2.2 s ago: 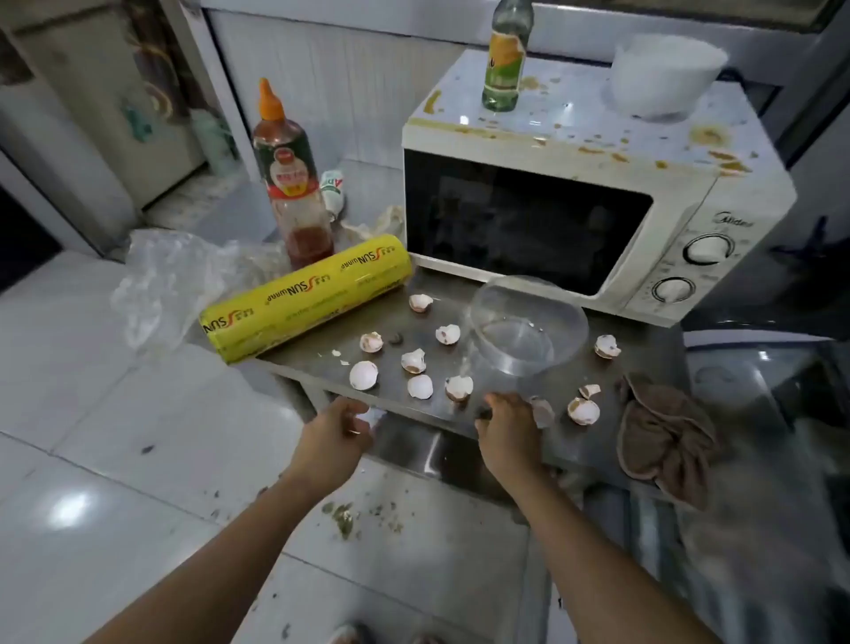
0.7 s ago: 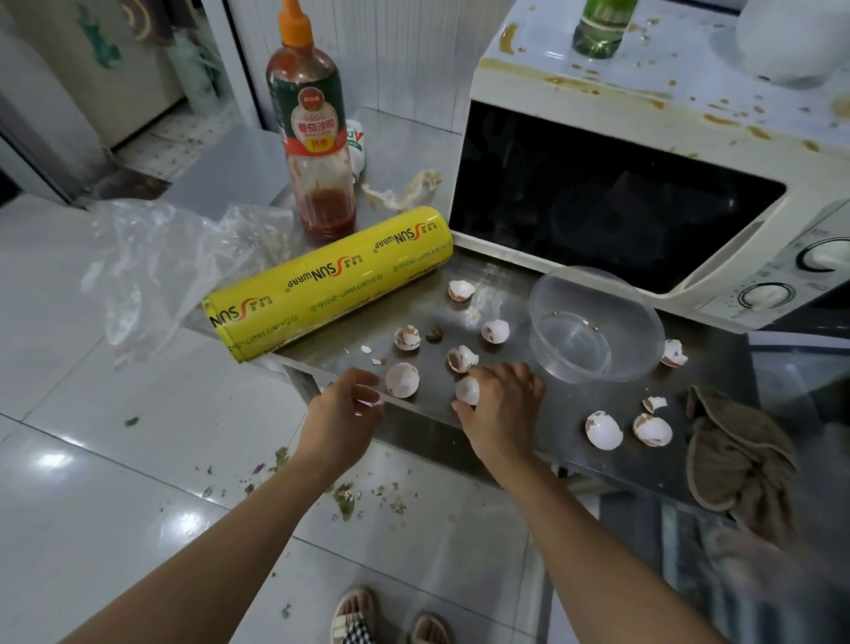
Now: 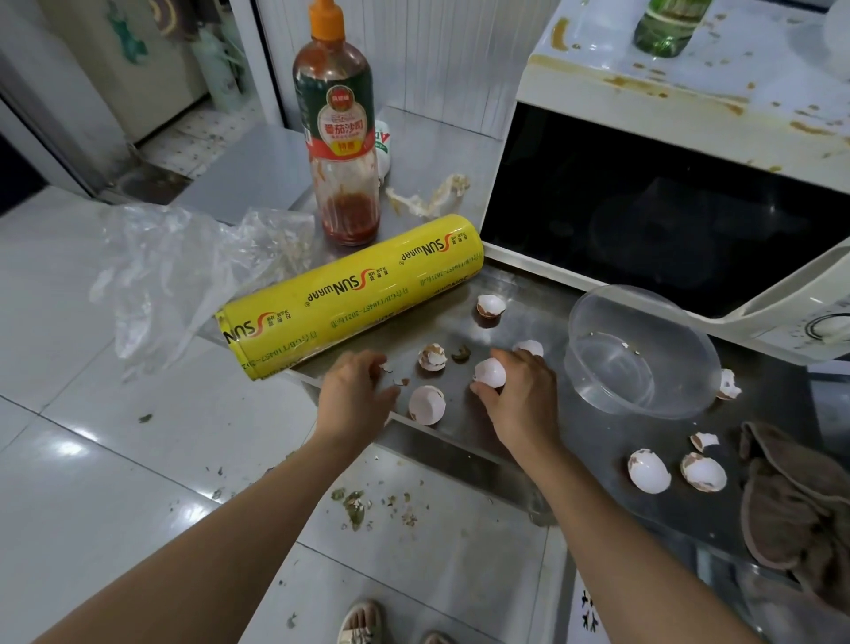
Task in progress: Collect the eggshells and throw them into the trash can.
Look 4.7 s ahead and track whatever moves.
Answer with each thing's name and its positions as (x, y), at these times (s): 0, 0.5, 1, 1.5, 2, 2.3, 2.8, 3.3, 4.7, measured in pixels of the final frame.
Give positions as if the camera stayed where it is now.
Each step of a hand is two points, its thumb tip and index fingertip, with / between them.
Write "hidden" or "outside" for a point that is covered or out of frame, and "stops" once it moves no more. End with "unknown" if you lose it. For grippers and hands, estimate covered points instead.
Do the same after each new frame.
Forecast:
white eggshell half: (490, 373) (492, 370) (498, 375) (494, 377) (494, 380) (490, 388) stops
left hand: (397, 378)/(383, 353) (398, 372)/(393, 366) (395, 369)/(393, 368) (396, 373)/(396, 373) (392, 415)/(400, 392) (393, 406)/(398, 398) (391, 412)/(399, 407) (411, 407)/(419, 389) (359, 379)/(357, 358)
right hand: (476, 378)/(491, 351) (476, 376)/(493, 344) (481, 380)/(500, 349) (478, 383)/(495, 353) (477, 385)/(495, 358) (474, 394)/(492, 365) (476, 402)/(495, 374) (483, 399)/(501, 370) (476, 398)/(495, 372)

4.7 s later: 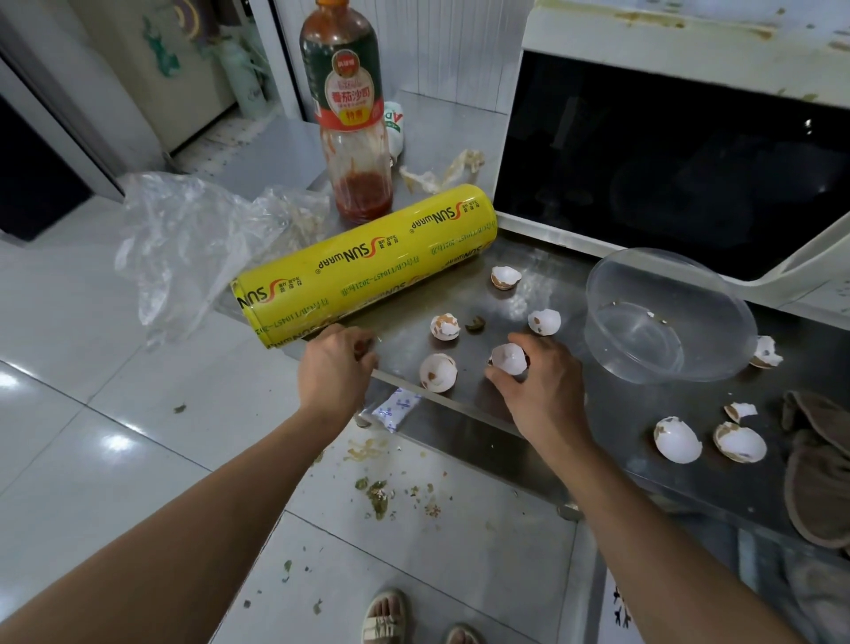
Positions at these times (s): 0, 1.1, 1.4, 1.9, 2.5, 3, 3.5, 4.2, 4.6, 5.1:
small stained eggshell half: (445, 327) (445, 327) (445, 327) (445, 333) (443, 331) (442, 329) (430, 349) (454, 369) (471, 374) (470, 371)
large eggshell half: (438, 372) (438, 372) (438, 372) (438, 372) (438, 372) (438, 372) (438, 372) (462, 381) (478, 384) (478, 380)
white eggshell half: (509, 359) (507, 367) (514, 361) (532, 354) (535, 351) (520, 352) (527, 363) (603, 396) (564, 393) (558, 388)
left hand: (371, 348)/(369, 328) (371, 366)/(377, 372) (430, 358)/(431, 358) (453, 343)/(456, 315) (474, 308)/(478, 306) (452, 342)/(449, 307) (450, 370)/(447, 342) (467, 393)/(466, 342) (483, 395)/(481, 350) (482, 391)/(482, 347)
right hand: (489, 364)/(508, 338) (487, 372)/(508, 342) (490, 365)/(512, 337) (510, 357)/(526, 333) (513, 353)/(533, 322) (498, 353)/(520, 326) (503, 367)/(520, 346) (574, 397)/(603, 367) (544, 396)/(563, 377) (542, 395)/(564, 366)

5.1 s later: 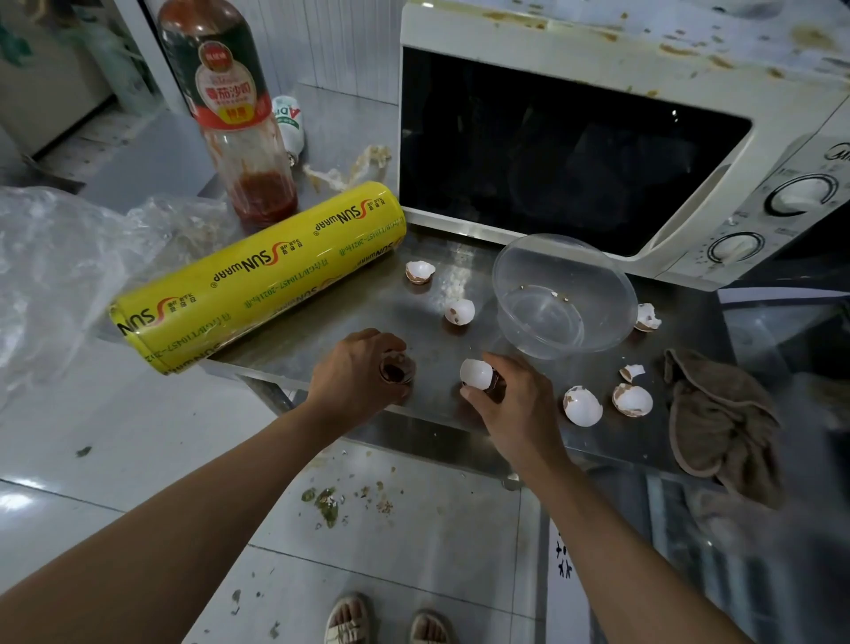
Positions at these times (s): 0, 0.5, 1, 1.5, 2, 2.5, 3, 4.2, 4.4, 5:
small stained eggshell half: (394, 369) (395, 362) (400, 339) (401, 341) (430, 319) (453, 313) (422, 266) (496, 371) (505, 375) (540, 393)
white eggshell half: (477, 374) (475, 379) (470, 371) (480, 374) (487, 359) (481, 351) (458, 322) (596, 394) (576, 401) (581, 405)
left hand: (406, 387)/(403, 343) (405, 383)/(402, 340) (407, 358)/(408, 318) (410, 359)/(410, 319) (440, 337)/(435, 299) (458, 323)/(459, 299) (428, 278)/(427, 249) (506, 387)/(498, 358) (516, 389)/(508, 361) (552, 413)/(544, 374)
right hand: (462, 383)/(480, 353) (455, 392)/(482, 380) (459, 381)/(472, 341) (463, 381)/(480, 358) (465, 369)/(484, 344) (461, 359)/(480, 337) (438, 329)/(457, 300) (574, 401)/(590, 388) (554, 411)/(576, 381) (568, 424)/(586, 388)

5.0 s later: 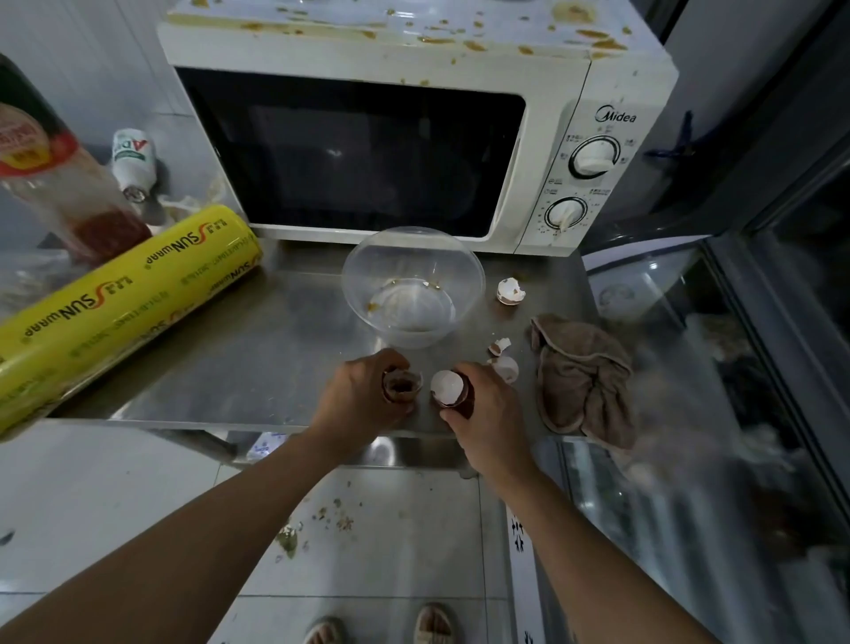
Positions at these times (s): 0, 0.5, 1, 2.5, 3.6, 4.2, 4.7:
small stained eggshell half: (401, 385) (415, 372) (436, 374) stops
small eggshell fragment: (499, 347) (499, 347) (499, 347) (499, 347) (511, 366) hidden hidden
cracked eggshell half: (510, 291) (510, 291) (510, 291) (510, 291) (510, 291) (507, 292) (543, 313)
left hand: (416, 402)/(406, 365) (428, 389)/(419, 352) (448, 396)/(442, 358) (451, 414)/(448, 364) (451, 406)/(447, 361) stops
right hand: (437, 408)/(450, 371) (437, 402)/(452, 367) (444, 402)/(455, 370) (492, 394)/(476, 363) (514, 358)/(510, 358) (505, 308)/(499, 270) (530, 318)/(532, 296)

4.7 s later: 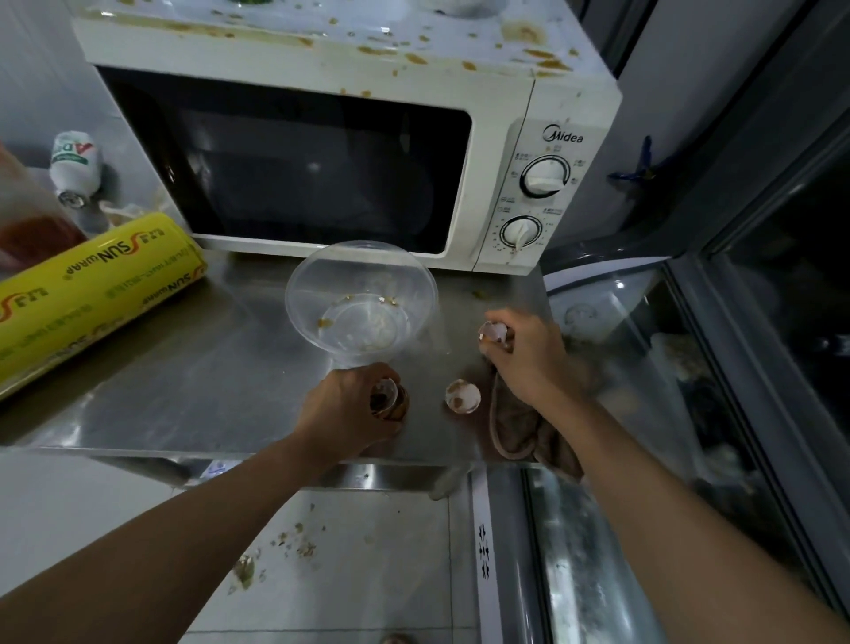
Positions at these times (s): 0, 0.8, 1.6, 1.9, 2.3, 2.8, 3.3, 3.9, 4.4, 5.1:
small stained eggshell half: (385, 397) (385, 394) (383, 401) (366, 418) (309, 535) outside hidden hidden hidden hidden
stained eggshell half: (462, 397) (461, 401) (470, 407) (463, 445) outside hidden hidden hidden hidden hidden
cracked eggshell half: (495, 333) (463, 397) (470, 397) (466, 424) (447, 615) hidden hidden hidden hidden hidden
left hand: (400, 428)/(396, 381) (399, 429)/(396, 383) (401, 425)/(395, 391) (383, 448)/(377, 408) (321, 607)/(330, 523) outside unknown
right hand: (482, 338)/(485, 315) (442, 414)/(442, 365) (452, 402)/(450, 366) (443, 428)/(445, 387) (409, 594)/(436, 524) unknown

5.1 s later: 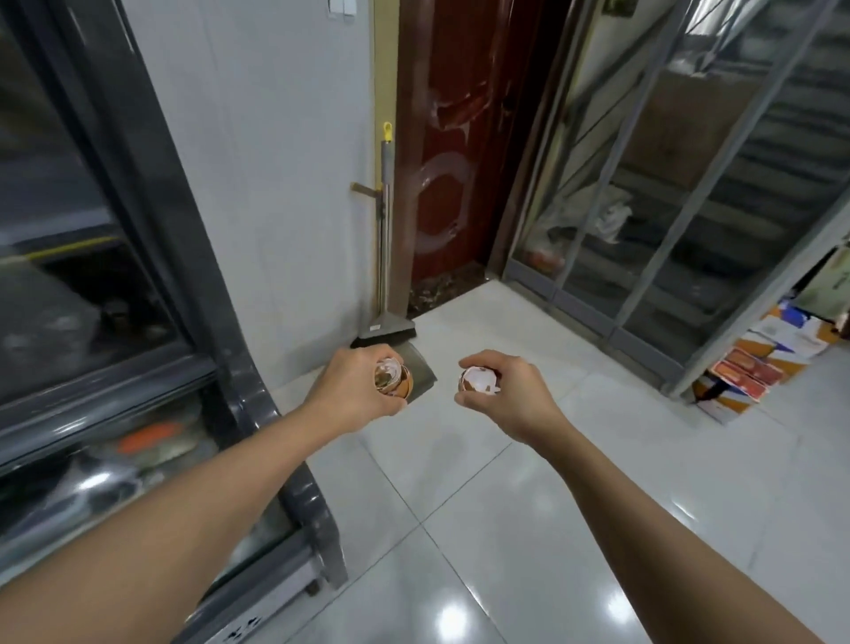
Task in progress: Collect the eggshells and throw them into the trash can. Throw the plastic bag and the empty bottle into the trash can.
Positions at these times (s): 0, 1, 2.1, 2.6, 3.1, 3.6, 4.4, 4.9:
small stained eggshell half: (389, 376) (365, 255) (339, 354) (343, 382) hidden hidden hidden hidden
stained eggshell half: (477, 382) (404, 247) (356, 342) (355, 375) hidden hidden hidden hidden
cracked eggshell half: (479, 380) (405, 245) (356, 342) (355, 374) hidden hidden hidden hidden
left hand: (407, 407)/(402, 368) (378, 266)/(370, 252) (349, 355)/(338, 350) (350, 383)/(339, 378) (354, 373)/(338, 367) (349, 307)/(332, 298) (339, 214)/(307, 197) (364, 230)/(322, 216)
right hand: (452, 395)/(456, 367) (397, 255)/(392, 242) (355, 350)/(347, 343) (355, 379)/(346, 373) (361, 366)/(351, 356) (363, 305)/(348, 294) (351, 211)/(333, 188) (369, 227)/(332, 202)

